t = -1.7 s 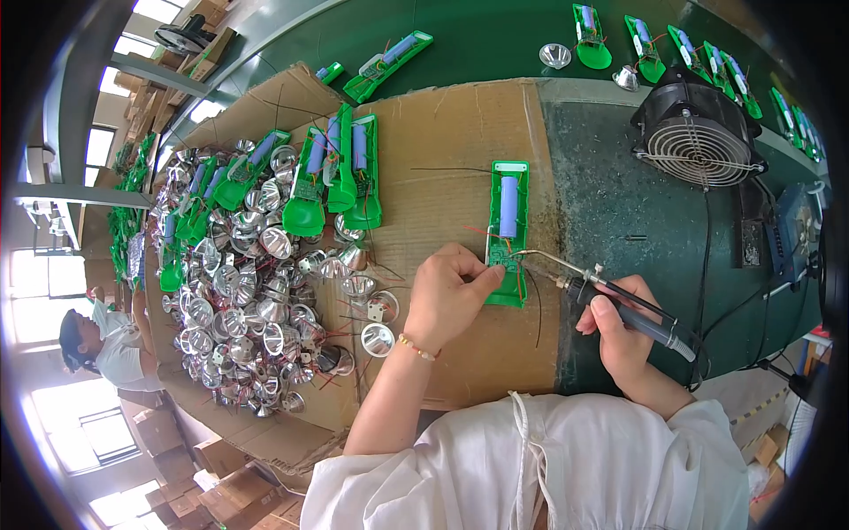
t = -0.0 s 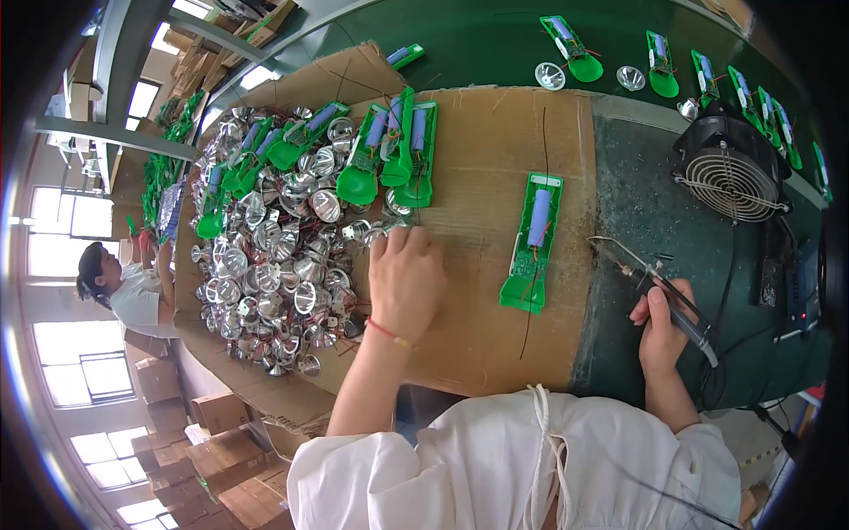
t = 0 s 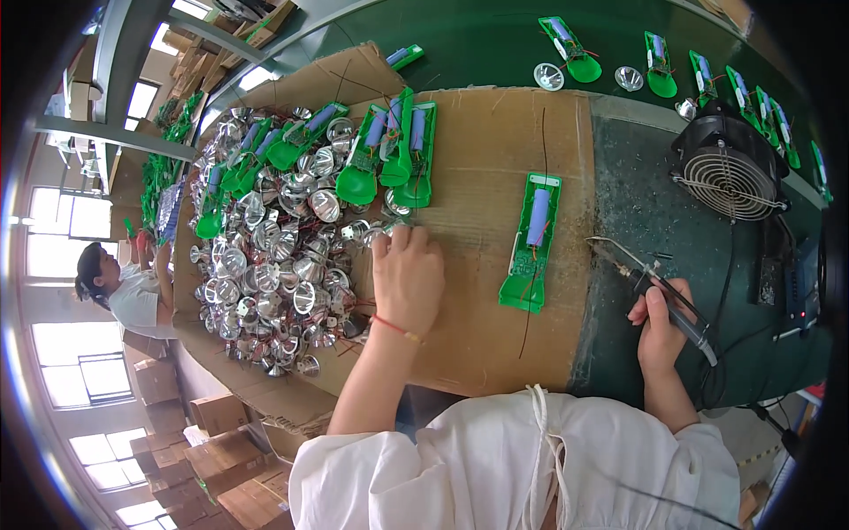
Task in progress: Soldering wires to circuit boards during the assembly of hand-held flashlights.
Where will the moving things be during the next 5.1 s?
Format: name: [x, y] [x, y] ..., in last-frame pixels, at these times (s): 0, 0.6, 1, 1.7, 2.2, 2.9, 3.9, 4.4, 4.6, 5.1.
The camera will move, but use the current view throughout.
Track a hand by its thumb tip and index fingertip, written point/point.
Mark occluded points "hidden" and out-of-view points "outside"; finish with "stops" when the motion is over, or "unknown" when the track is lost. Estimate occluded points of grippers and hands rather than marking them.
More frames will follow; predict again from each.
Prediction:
soldering iron: [670, 309] [626, 343] [622, 339] [624, 339] [637, 335] [634, 337] [625, 322] [641, 332] [647, 328] [664, 313]
green flashlight housing with battery: [532, 241] [532, 241] [532, 241] [536, 242] [535, 241] [536, 244] [538, 242] [541, 241] [539, 241] [560, 101]
silver reflector with wires: hidden hidden hidden hidden hidden [483, 303] hidden hidden hidden [545, 172]
left hand: [432, 256]/[432, 255] [500, 293]/[497, 289] [516, 283]/[510, 282] [519, 281]/[511, 281] [518, 282]/[511, 281] [510, 294]/[505, 286] [520, 282]/[512, 284] [522, 280]/[512, 282] [519, 280]/[509, 282] [521, 138]/[511, 147]
right hand: [654, 286]/[654, 284] [604, 329]/[614, 320] [597, 322]/[607, 316] [601, 322]/[609, 317] [619, 319]/[624, 313] [614, 320]/[620, 315] [604, 304]/[607, 306] [625, 312]/[627, 307] [634, 312]/[636, 305] [652, 293]/[653, 289]

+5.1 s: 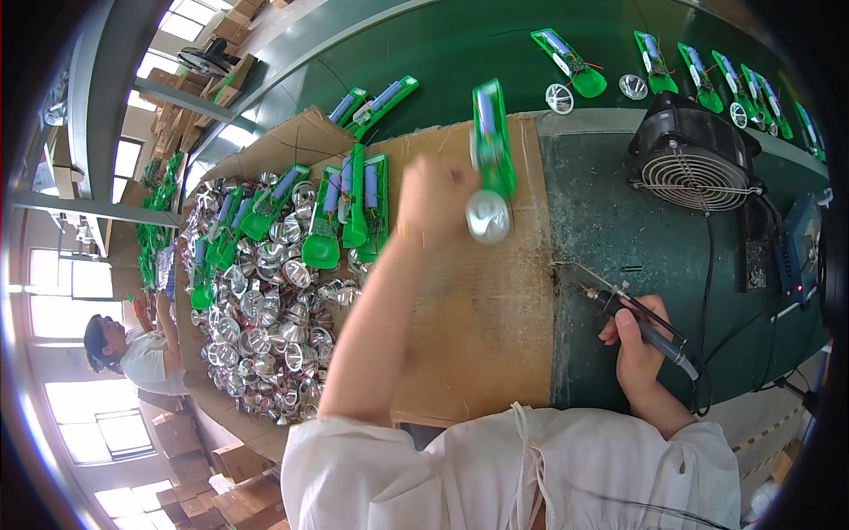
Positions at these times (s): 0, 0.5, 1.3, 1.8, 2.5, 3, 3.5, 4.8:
soldering iron: [639, 326] [633, 328] [649, 322] [644, 338] [598, 356] [601, 350] [607, 356] [605, 364]
green flashlight housing with battery: [492, 139] [500, 89] stops
green flashlight housing with battery: [325, 216] [325, 216] [325, 216] [325, 216] [325, 216] [505, 282] stops
silver reflector with wires: [487, 216] [452, 103] stops
silver reflector with wires: [371, 310] [371, 310] [371, 310] [404, 309] [461, 305] hidden hidden hidden
left hand: [468, 178]/[462, 188] [320, 238]/[310, 236] [448, 324]/[437, 317] [413, 304]/[405, 305] [488, 319]/[481, 323] [489, 322]/[482, 324] [490, 323]/[482, 322] [493, 328]/[487, 328]
right hand: [623, 309]/[625, 304] [613, 314]/[617, 310] [633, 301]/[631, 296] [624, 323]/[627, 316] [570, 344]/[579, 335] [578, 337]/[584, 335] [584, 342]/[591, 334] [578, 352]/[587, 344]

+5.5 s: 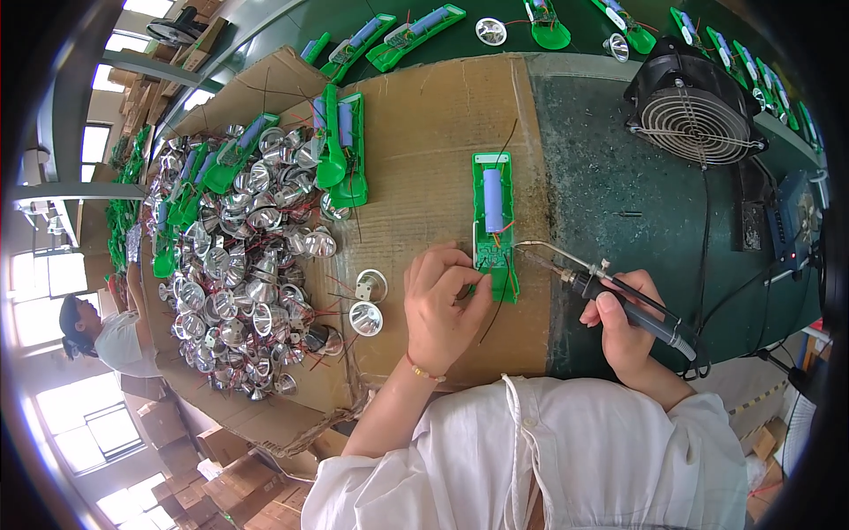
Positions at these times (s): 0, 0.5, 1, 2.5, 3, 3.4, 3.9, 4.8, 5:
soldering iron: [624, 307] [645, 288] [638, 296] [643, 297] [639, 300] [632, 297] [592, 309] [587, 302] [584, 300]
green flashlight housing with battery: [495, 225] [502, 144] [510, 1] stops
green flashlight housing with battery: [415, 37] [415, 37] [447, 12] [461, 228] stops
silver reflector with wires: hidden [482, 243] [488, 34] stops
silver reflector with wires: [365, 318] hidden hidden [384, 326] [385, 282] [410, 304] [443, 333] [458, 323] [460, 321]
left hand: [481, 278]/[474, 277] [469, 201]/[464, 209] [440, 7]/outside [417, 334]/[382, 291] [432, 304]/[436, 284] [425, 279]/[412, 257] [452, 283]/[446, 284] [462, 272]/[455, 276] [460, 269]/[454, 276]
right hand: [602, 293]/[607, 284] [621, 271]/[623, 268] [607, 276]/[614, 272] [618, 275]/[621, 274] [615, 277]/[618, 273] [609, 279]/[612, 274] [561, 302]/[572, 289] [559, 287]/[565, 282] [552, 285]/[561, 281]

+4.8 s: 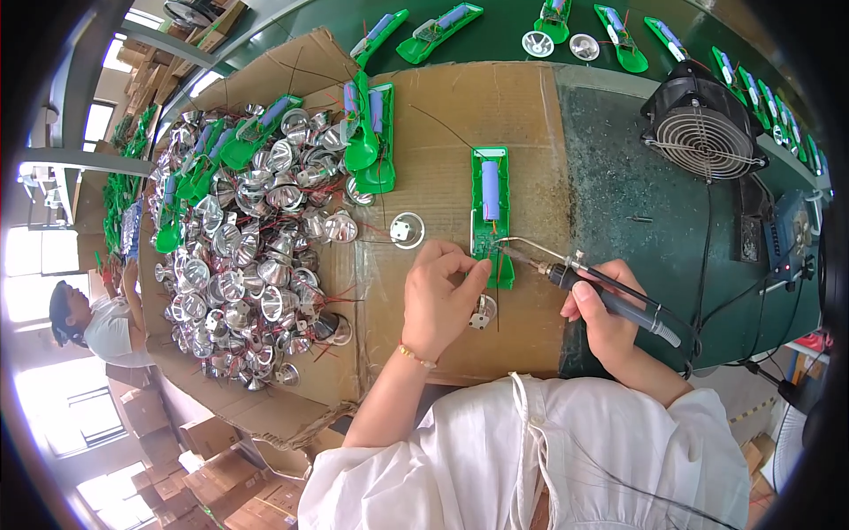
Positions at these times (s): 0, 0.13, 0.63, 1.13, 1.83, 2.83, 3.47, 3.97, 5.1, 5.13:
soldering iron: [605, 297] [602, 295] [597, 286] [630, 286] [640, 276] [652, 273] [646, 305] [605, 304] stops
green flashlight housing with battery: [491, 216] [491, 216] [492, 216] [565, 22] stops
green flashlight housing with battery: [439, 33] [439, 33] [439, 33] [439, 33] [439, 33] [439, 33] [439, 33] [439, 33] [500, 215] [500, 215]
silver reflector with wires: [483, 311] [485, 310] [481, 308] [545, 57] stops
silver reflector with wires: [406, 231] [406, 231] [406, 231] [406, 231] [406, 231] [441, 253] [443, 301] [467, 309] hidden hidden
left hand: [484, 263]/[475, 268] [482, 261]/[475, 268] [482, 262]/[473, 268] [479, 261]/[468, 266] [448, 55]/[432, 55] [438, 234]/[418, 241] [449, 264]/[449, 259] [478, 268]/[471, 269] [482, 252]/[472, 257] [481, 250]/[470, 255]
right hand: [580, 281]/[584, 278] [574, 280]/[580, 277] [569, 269]/[573, 271] [606, 266]/[609, 263] [614, 256]/[619, 254] [633, 251]/[631, 251] [618, 286]/[619, 279] [572, 288]/[582, 283] stops

